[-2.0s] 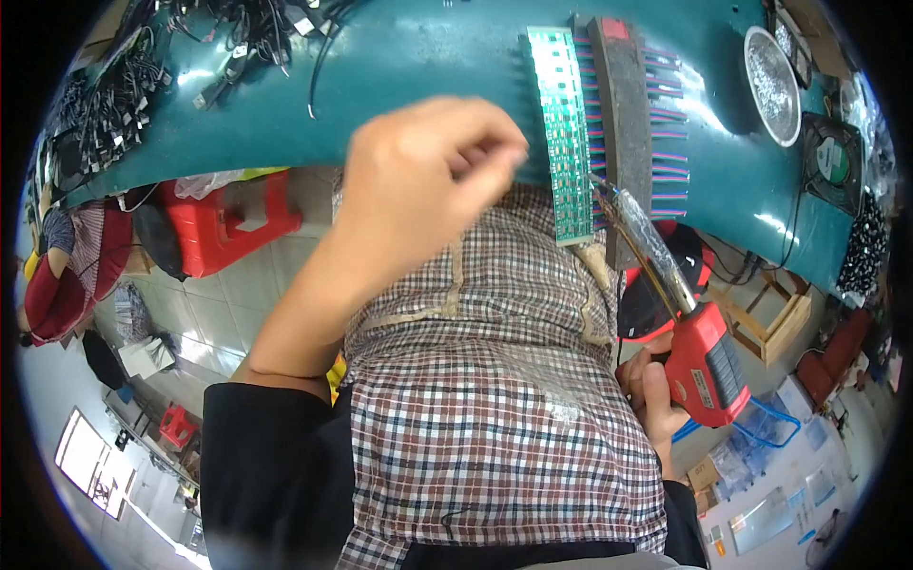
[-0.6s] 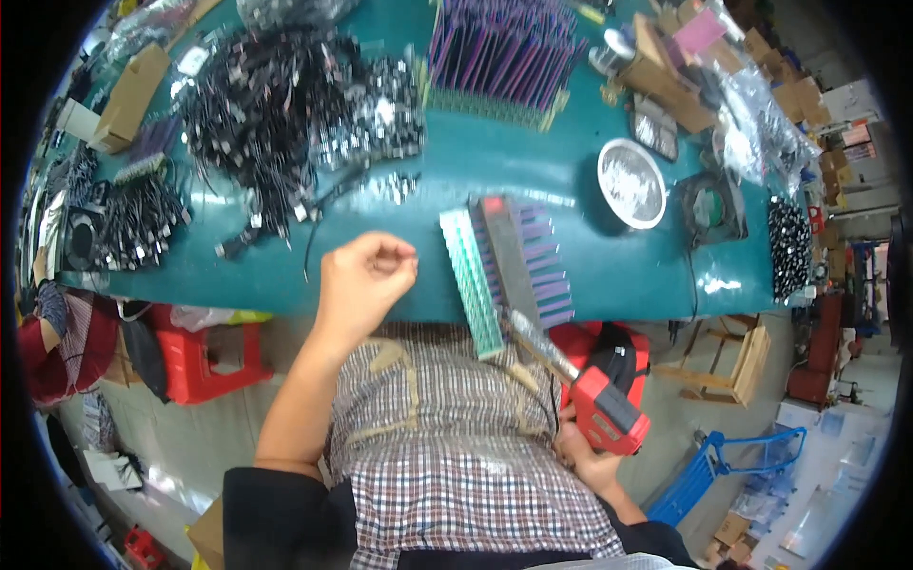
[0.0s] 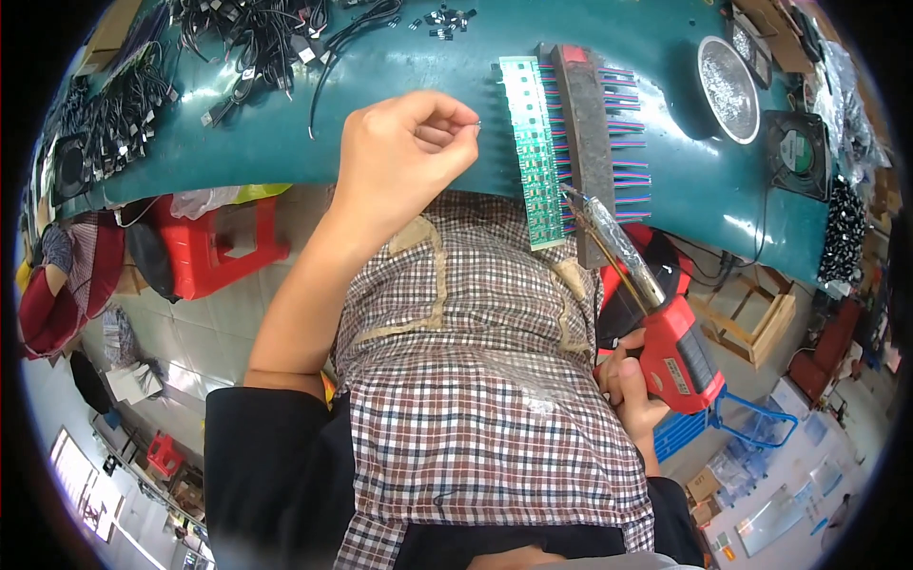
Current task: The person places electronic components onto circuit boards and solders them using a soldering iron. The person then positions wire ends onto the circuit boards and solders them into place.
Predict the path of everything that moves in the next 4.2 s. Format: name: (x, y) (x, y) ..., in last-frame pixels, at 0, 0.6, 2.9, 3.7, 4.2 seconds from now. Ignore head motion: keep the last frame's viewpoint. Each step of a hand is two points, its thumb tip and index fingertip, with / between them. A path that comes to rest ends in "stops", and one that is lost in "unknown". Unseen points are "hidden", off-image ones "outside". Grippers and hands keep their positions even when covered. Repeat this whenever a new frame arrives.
tiny black electronic component: (476, 125) (526, 204) (527, 208) hidden hidden
left hand: (469, 133)/(466, 121) (512, 209)/(512, 203) (513, 211)/(513, 204) (441, 93)/(441, 81) (421, 31)/(412, 29)
right hand: (622, 357)/(624, 339) (619, 374)/(621, 347) (610, 369)/(617, 370) (625, 369)/(625, 351) (621, 370)/(628, 342)

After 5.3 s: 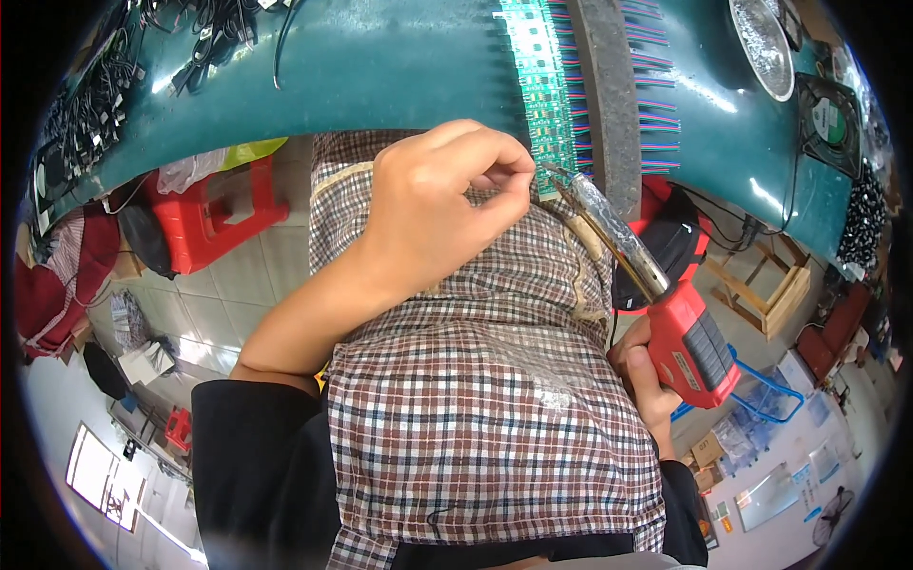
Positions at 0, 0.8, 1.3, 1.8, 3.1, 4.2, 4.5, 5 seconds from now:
red soldering gun: (679, 316) (677, 317) (679, 319) (684, 322) (648, 303) (682, 310) (680, 321) (672, 324)
tiny black electronic component: hidden hidden hidden hidden hidden (492, 103) (529, 180) (534, 188)
right hand: (622, 348)/(627, 343) (625, 347)/(632, 342) (626, 350)/(635, 343) (629, 354)/(633, 351) (601, 327)/(612, 311) (633, 330)/(629, 337) (622, 351)/(624, 336) (619, 357)/(625, 340)

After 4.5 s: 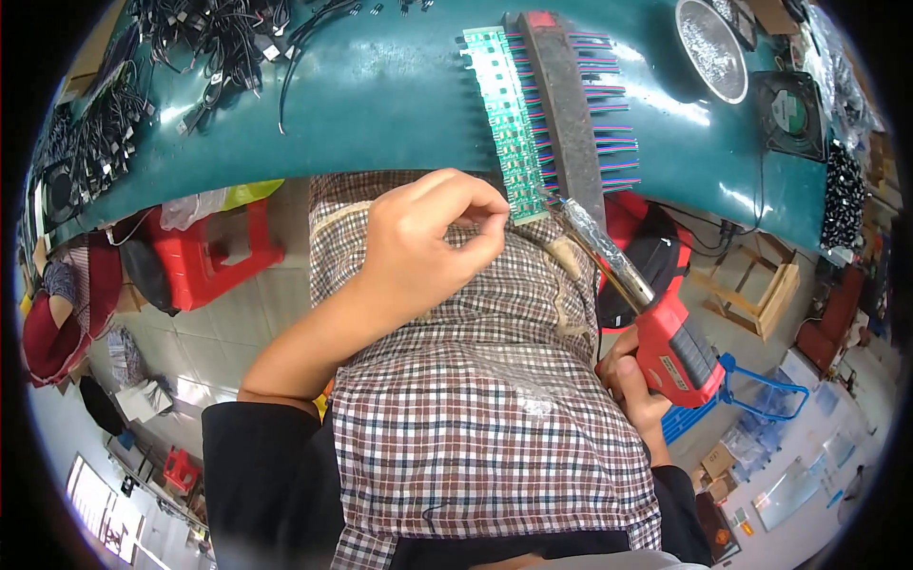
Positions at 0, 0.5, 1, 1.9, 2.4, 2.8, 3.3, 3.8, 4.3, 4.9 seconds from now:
red soldering gun: (663, 329) (656, 333) (665, 330) (664, 333) (663, 334) (659, 332) (771, 290) (785, 191) (750, 153) (755, 153)
left hand: (496, 215)/(498, 207) (501, 225)/(500, 217) (502, 223)/(501, 215) (502, 221)/(501, 216) (499, 223)/(501, 217) (490, 222)/(492, 215) (474, 216)/(472, 210) (420, 167)/(434, 159) (372, 148)/(380, 147) (305, 126)/(308, 134)
right hand: (611, 364)/(611, 350) (608, 369)/(612, 353) (614, 363)/(619, 359) (616, 365)/(622, 362) (615, 368)/(619, 366) (610, 366)/(611, 352) (716, 297)/(722, 271) (751, 192)/(750, 180) (731, 165)/(722, 145) (744, 178)/(731, 159)

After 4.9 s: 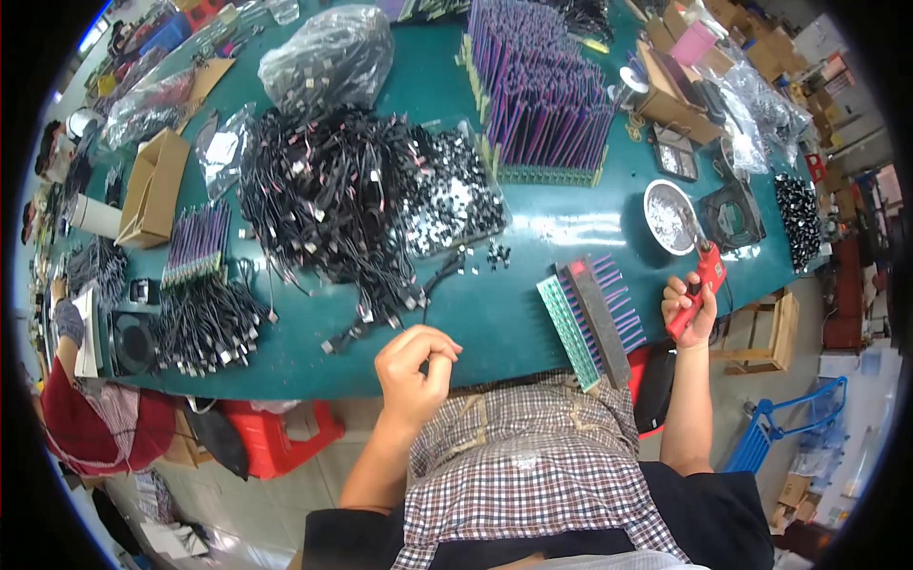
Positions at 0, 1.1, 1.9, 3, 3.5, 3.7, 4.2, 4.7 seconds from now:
left hand: (440, 350)/(447, 356) (488, 365)/(488, 358) (518, 350)/(537, 337) (450, 365)/(464, 358) (454, 342)/(467, 337) (461, 348)/(472, 342) (460, 356)/(470, 351) (460, 360)/(469, 353)
right hand: (707, 286)/(695, 279) (701, 289)/(689, 282) (685, 296)/(673, 287) (693, 297)/(684, 287) (693, 294)/(685, 283) (693, 293)/(685, 282) (694, 295)/(686, 285) (696, 298)/(689, 289)

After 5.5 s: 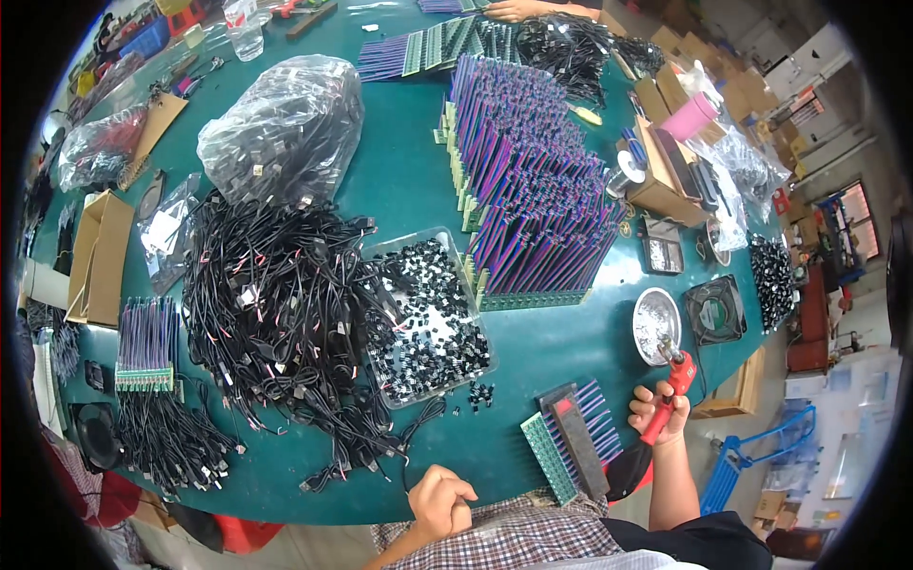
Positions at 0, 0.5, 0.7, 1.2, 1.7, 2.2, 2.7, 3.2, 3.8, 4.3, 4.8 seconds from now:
left hand: (457, 496)/(468, 492) (449, 496)/(461, 493) (439, 490)/(448, 488) (423, 479)/(431, 478) (412, 471)/(421, 470) (413, 470)/(420, 466) (422, 476)/(429, 473) (442, 487)/(446, 482) (450, 491)/(460, 484) stops
right hand: (679, 400)/(669, 393) (673, 400)/(664, 393) (669, 401)/(662, 392) (659, 403)/(652, 393) (657, 404)/(650, 392) (657, 405)/(651, 392) (658, 404)/(652, 393) (665, 403)/(659, 391) unknown

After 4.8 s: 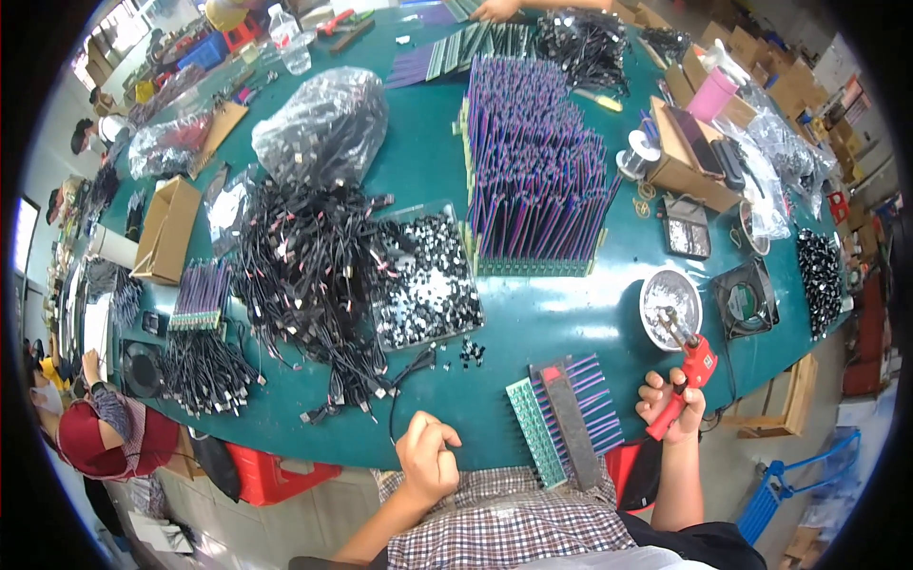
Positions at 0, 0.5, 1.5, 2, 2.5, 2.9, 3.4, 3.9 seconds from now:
left hand: (440, 446)/(451, 440) (441, 447)/(452, 442) (440, 443)/(450, 437) (440, 446)/(450, 439) (440, 443)/(450, 436) (439, 450)/(449, 443) (433, 442)/(443, 431) (401, 398)/(391, 394)

